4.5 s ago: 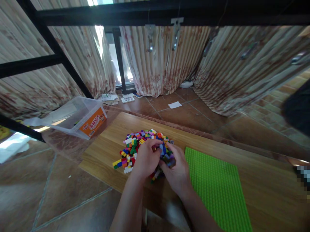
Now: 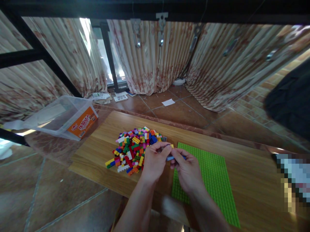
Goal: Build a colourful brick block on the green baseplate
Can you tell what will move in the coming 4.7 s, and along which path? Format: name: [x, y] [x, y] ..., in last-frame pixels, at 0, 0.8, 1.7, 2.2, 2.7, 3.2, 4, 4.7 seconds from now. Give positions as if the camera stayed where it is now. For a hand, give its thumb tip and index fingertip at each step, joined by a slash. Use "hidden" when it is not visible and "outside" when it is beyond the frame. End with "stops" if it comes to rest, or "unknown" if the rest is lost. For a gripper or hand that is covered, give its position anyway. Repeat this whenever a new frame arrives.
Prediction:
dark blue brick: [185, 157] [171, 160] [175, 160] [177, 160] [179, 160] [171, 159] [172, 149] hidden
long light blue brick: [170, 158] hidden [161, 162] [161, 162] [161, 162] [161, 162] [161, 162] hidden
yellow brick: hidden hidden hidden [165, 147] [167, 151] [153, 143] hidden hidden
left hand: [173, 146]/[173, 146] [148, 146]/[153, 146] [142, 140]/[143, 133] [166, 145]/[167, 150] [168, 147]/[169, 151] [155, 145]/[156, 149] [139, 138]/[141, 137] [117, 134]/[118, 131]
right hand: [172, 149]/[171, 152] [162, 156]/[160, 151] [164, 154]/[162, 152] [164, 153]/[163, 150] [165, 154]/[162, 152] [162, 155]/[160, 152] [165, 144]/[162, 141] [131, 144]/[132, 138]

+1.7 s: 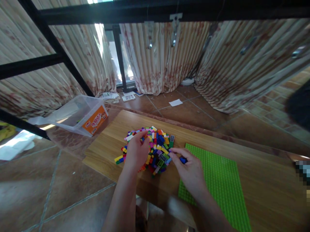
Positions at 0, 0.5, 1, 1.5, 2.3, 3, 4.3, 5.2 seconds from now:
dark blue brick: [183, 160] [186, 160] [187, 160] [178, 160] [179, 149] hidden [167, 143] hidden
yellow brick: hidden [173, 147] [175, 151] [160, 142] hidden hidden hidden hidden
left hand: [150, 138]/[150, 132] [174, 144]/[175, 149] [176, 146]/[177, 150] [162, 145]/[163, 148] [147, 137]/[148, 136] [126, 132]/[127, 129] [152, 137]/[152, 134] [151, 140]/[151, 136]
right hand: [172, 153]/[169, 151] [172, 153]/[170, 149] [173, 153]/[170, 152] [169, 154]/[167, 151] [172, 143]/[169, 141] [138, 142]/[139, 137] [153, 138]/[152, 133] [156, 134]/[151, 138]

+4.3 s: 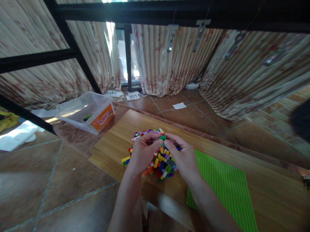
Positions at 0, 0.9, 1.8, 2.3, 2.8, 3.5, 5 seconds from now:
dark blue brick: [179, 148] hidden hidden [182, 154] [194, 157] [212, 162] [231, 180]
small green brick: [163, 138] [160, 140] [158, 142] hidden hidden hidden hidden
left hand: [165, 141]/[164, 138] [163, 144]/[162, 140] [162, 144]/[162, 140] [154, 141]/[155, 140] [145, 132]/[145, 131] [185, 148]/[185, 146] [213, 176]/[216, 167]
right hand: [165, 142]/[163, 136] [167, 137]/[160, 140] [164, 144]/[160, 143] [173, 148]/[168, 147] [183, 144]/[177, 141] [216, 163]/[214, 156] [235, 183]/[231, 168]

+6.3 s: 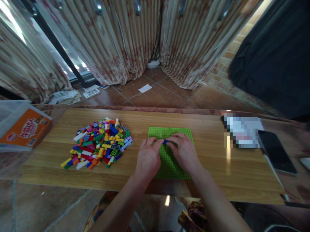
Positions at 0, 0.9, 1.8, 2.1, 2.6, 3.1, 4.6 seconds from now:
left hand: [157, 149]/[163, 140] [158, 150]/[163, 142] [157, 149]/[162, 139] [157, 150]/[163, 140] [159, 149]/[163, 141] [160, 149]/[163, 142] [148, 145]/[151, 138]

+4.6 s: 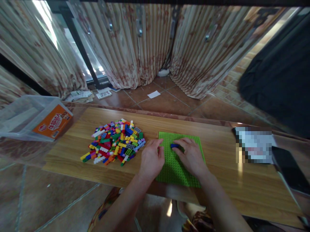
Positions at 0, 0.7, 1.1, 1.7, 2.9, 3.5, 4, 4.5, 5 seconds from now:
left hand: [161, 148]/[164, 141] [171, 155]/[172, 142] [173, 159]/[174, 141] [173, 156]/[177, 144] [150, 138]/[147, 128] [146, 143]/[140, 132] [143, 144]/[144, 139] [140, 132]/[140, 125] [138, 133]/[140, 129]
right hand: [174, 148]/[172, 144] [178, 145]/[173, 143] [180, 146]/[174, 145] [200, 141]/[192, 138] [188, 142]/[183, 139] [185, 140]/[182, 138] [185, 141]/[182, 139] [183, 141]/[180, 139] [186, 141]/[182, 139]

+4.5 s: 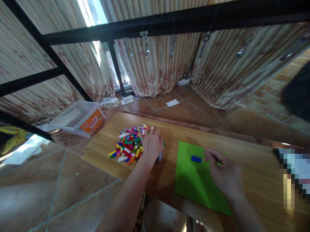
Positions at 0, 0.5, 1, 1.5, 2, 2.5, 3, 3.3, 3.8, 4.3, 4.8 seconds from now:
small purple brick: hidden hidden hidden hidden hidden hidden [198, 159] [206, 162] [210, 160] [203, 159] hidden
left hand: [160, 138]/[161, 131] [158, 138]/[160, 134] [164, 137]/[166, 134] [190, 154]/[189, 151] [159, 146]/[160, 143] [163, 147]/[164, 148] [197, 161]/[199, 160] [206, 164]/[209, 164] [196, 158]/[200, 154] [193, 160]/[199, 154] [196, 165]/[204, 160]
right hand: [208, 153]/[203, 151] [211, 154]/[205, 151] [208, 153]/[203, 150] [193, 159]/[191, 153] [195, 154]/[194, 149] [205, 152]/[200, 148] [203, 160]/[199, 157] [208, 163]/[205, 160] [212, 162]/[207, 159] [206, 161]/[202, 157] [206, 162]/[201, 159]

